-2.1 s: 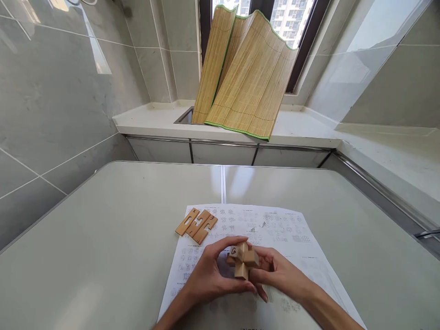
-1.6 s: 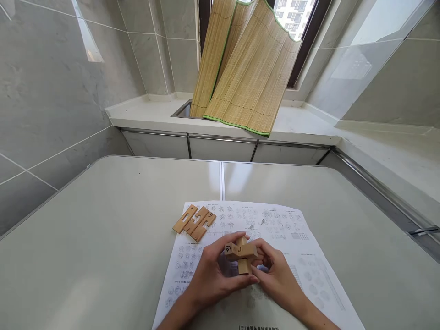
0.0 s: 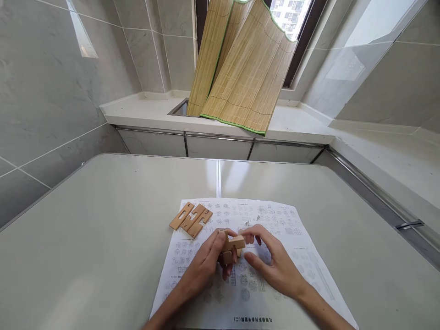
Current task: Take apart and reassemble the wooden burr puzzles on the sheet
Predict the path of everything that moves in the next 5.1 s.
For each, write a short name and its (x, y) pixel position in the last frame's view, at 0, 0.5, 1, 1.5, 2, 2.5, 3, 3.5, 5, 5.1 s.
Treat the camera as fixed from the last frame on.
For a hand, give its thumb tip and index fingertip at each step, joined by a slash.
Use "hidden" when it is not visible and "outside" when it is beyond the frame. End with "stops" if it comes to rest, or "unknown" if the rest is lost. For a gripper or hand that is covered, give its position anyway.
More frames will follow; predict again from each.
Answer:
pale notched wooden bar: (240, 249) (241, 231) (241, 231) (241, 231) (241, 231) (241, 231) (241, 231) (237, 253) (172, 257) (173, 256)
pale wooden bar with wide notch: (235, 243) (243, 256) (238, 265) (238, 273) (232, 286) (246, 240) (240, 248) (246, 255) (178, 250) (179, 250)
pale notched wooden bar with logo: (227, 256) (227, 240) (225, 240) (227, 246) (235, 259) (230, 243) (227, 230) (229, 256) (166, 267) (166, 267)
left hand: (225, 231)/(238, 239) (238, 243)/(237, 242) (236, 242)/(227, 242) (238, 250)/(234, 245) (240, 266)/(243, 260) (222, 233)/(225, 220) (219, 243)/(228, 222) (242, 269)/(238, 234) (181, 258)/(171, 239) (182, 258)/(169, 238)
right hand: (244, 252)/(241, 239) (246, 265)/(248, 259) (244, 271)/(244, 274) (244, 275)/(244, 281) (242, 289)/(237, 290) (255, 232)/(256, 240) (248, 233)/(250, 244) (245, 240)/(247, 250) (244, 255)/(240, 259) (244, 254)/(240, 259)

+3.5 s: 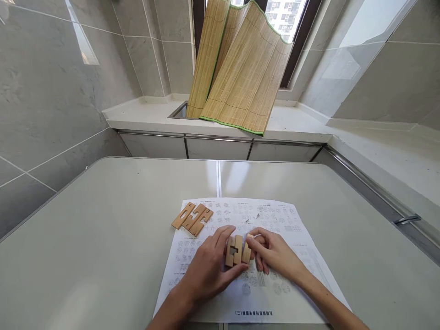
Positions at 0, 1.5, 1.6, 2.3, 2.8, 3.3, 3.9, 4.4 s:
flat brown wooden piece with closed slot: (183, 216) (183, 216) (183, 216) (186, 211) (192, 208) (232, 240) (237, 243) (229, 229)
flat brown wooden piece with side notch: (194, 217) (194, 217) (194, 217) (194, 216) (200, 210) (251, 242) (263, 238) (263, 238)
flat brown C-shaped wooden piece with logo: (201, 222) (201, 222) (201, 222) (201, 219) (203, 216) (252, 244) (261, 243) (266, 227)
pale notched wooden bar: (238, 249) (176, 254) (176, 253) hidden hidden (175, 248) stops
pale wooden bar with wide notch: (247, 252) (181, 248) (181, 247) hidden hidden (182, 242) stops
pale notched wooden bar with logo: (230, 252) (170, 261) (170, 260) hidden hidden (167, 254) stops
left hand: (243, 265)/(239, 231) (184, 256)/(174, 238) (184, 255)/(172, 236) (197, 227)/(190, 210) (202, 220)/(197, 207) (247, 250)/(239, 220) (248, 265)/(243, 225) (220, 231)/(230, 217)
right hand: (246, 237)/(248, 247) (244, 251)/(241, 256) (244, 250)/(241, 256) (241, 249)/(239, 257) (243, 244)/(241, 253) (253, 227)/(252, 222) (266, 266)/(256, 227) (270, 228)/(261, 208)

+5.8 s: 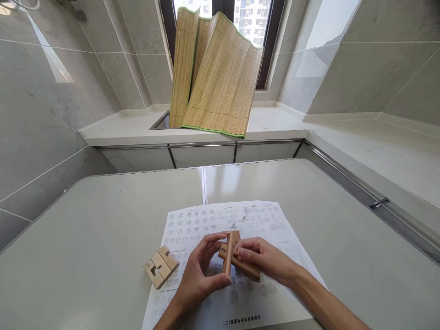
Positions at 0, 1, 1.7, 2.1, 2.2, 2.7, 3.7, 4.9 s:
flat brown wooden piece with closed slot: (228, 255) (231, 257) (232, 258) (240, 233) (244, 223) (244, 221) (236, 235) (232, 246)
flat brown wooden piece with side notch: (235, 239) (235, 239) (235, 239) (235, 239) (235, 239) (230, 280) (169, 259) (239, 229)
flat brown C-shaped wooden piece with logo: (240, 262) (221, 252) (221, 253) (231, 226) (238, 216) (238, 215) (227, 229) (238, 235)
left hand: (230, 280)/(225, 239) (239, 287)/(227, 235) (239, 292)/(229, 242) (238, 279)/(216, 222) (240, 279)/(223, 225) (232, 288)/(214, 233) (151, 230)/(182, 239) (232, 231)/(234, 220)
right hand: (237, 252)/(236, 265) (235, 253)/(240, 266) (236, 255)/(237, 266) (245, 233)/(241, 243) (250, 224)/(246, 234) (248, 225)/(243, 231) (242, 236)/(241, 244) (238, 240)/(233, 242)

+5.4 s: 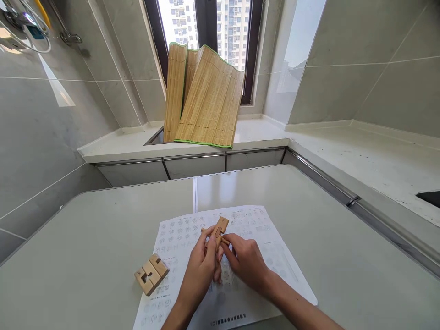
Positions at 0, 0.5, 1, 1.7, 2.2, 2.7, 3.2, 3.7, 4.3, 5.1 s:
flat brown wooden piece with closed slot: (214, 249) (212, 249) (219, 235) (218, 230) (215, 230) (224, 221) (252, 206) stops
flat brown wooden piece with side notch: (219, 230) (216, 235) (214, 237) (215, 241) (213, 243) (223, 224) (251, 205) (255, 206) stops
flat brown C-shaped wooden piece with logo: (225, 241) (216, 239) (213, 239) (212, 235) (211, 236) (222, 219) (253, 205) (257, 207) stops
pale notched wooden bar: (152, 273) (152, 273) (152, 273) (152, 273) (152, 273) (152, 273) (151, 275) (149, 278) (196, 256) (207, 247)
pale wooden bar with wide notch: (159, 266) (159, 266) (159, 266) (159, 266) (159, 266) (159, 266) (159, 266) (156, 269) (201, 248) (228, 246)
pale notched wooden bar with logo: (144, 281) (144, 281) (144, 281) (144, 281) (144, 281) (144, 281) (145, 284) (146, 287) (191, 262) (211, 249)
left hand: (218, 234)/(221, 227) (216, 241)/(204, 230) (217, 239)/(198, 233) (217, 243)/(203, 224) (221, 250)/(210, 223) (216, 247)/(205, 221) (176, 267)/(165, 242) (164, 273)/(151, 253) (206, 257)/(197, 233) (220, 264)/(214, 237)
right hand: (223, 243)/(221, 247) (222, 244)/(221, 251) (222, 243)/(222, 247) (222, 241)/(224, 245) (222, 241)/(226, 243) (233, 223)/(235, 228) (258, 208)/(259, 212) (261, 208)/(268, 205) (234, 231)/(231, 234) (227, 257)/(232, 250)

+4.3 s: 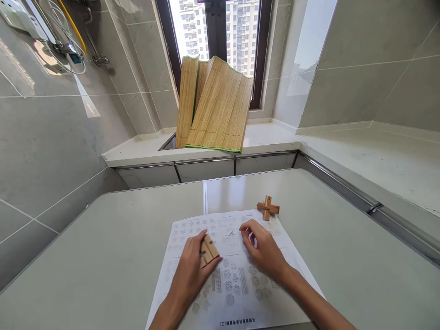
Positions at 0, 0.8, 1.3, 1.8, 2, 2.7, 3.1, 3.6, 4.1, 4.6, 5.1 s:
pale notched wooden bar: (208, 252) (219, 244) stops
pale wooden bar with wide notch: (212, 247) (234, 245) (226, 231) (219, 232) (220, 234) (217, 255) (220, 250) (227, 230) (226, 228) (220, 234) (217, 242)
pale notched wooden bar with logo: (203, 259) (220, 248) (211, 239) (218, 245) (222, 250) (220, 254) (219, 250) (213, 236) (223, 247) (215, 239) (220, 245)
left hand: (217, 256)/(208, 232) (230, 264)/(225, 237) (222, 256)/(216, 229) (230, 260)/(221, 235) (231, 268)/(222, 237) (233, 268)/(221, 237) (230, 263)/(230, 253) (212, 237)/(217, 239) (235, 260)/(231, 235) (224, 247)/(222, 230) (230, 255)/(227, 235)
right hand: (245, 232)/(242, 235) (238, 258)/(243, 251) (238, 243)/(239, 238) (236, 240)/(231, 245) (236, 241)/(231, 247) (236, 260)/(232, 264) (235, 256)/(235, 262) (240, 236)/(237, 230) (236, 238)/(228, 238) (234, 241)/(229, 251) (235, 246)/(232, 244)

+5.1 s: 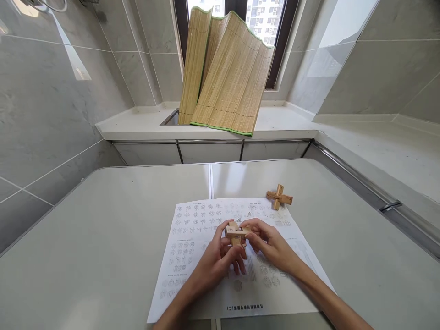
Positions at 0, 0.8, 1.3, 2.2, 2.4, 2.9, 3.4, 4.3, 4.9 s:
pale notched wooden bar: (238, 234) (238, 234) (238, 234) (238, 234) (241, 225) (241, 227) (237, 226) (240, 240) (256, 208)
pale wooden bar with wide notch: (237, 233) (236, 234) (235, 236) (224, 223) (221, 223) (226, 227) (225, 229) (231, 242) (253, 208)
pale notched wooden bar with logo: (234, 234) (237, 241) (237, 242) (226, 228) (224, 227) (231, 232) (232, 234) (238, 241) (254, 208)
left hand: (241, 243)/(235, 221) (248, 263)/(239, 229) (249, 262)/(239, 230) (236, 239)/(222, 217) (235, 237)/(221, 216) (241, 244)/(229, 221) (241, 247)/(229, 220) (245, 258)/(238, 224) (233, 238)/(228, 221)
right hand: (246, 234)/(240, 231) (244, 236)/(243, 235) (244, 235)/(242, 235) (239, 238)/(243, 239) (244, 231)/(245, 233) (243, 234)/(239, 234) (243, 230)/(238, 232) (245, 229)/(244, 243) (264, 205)/(264, 216)

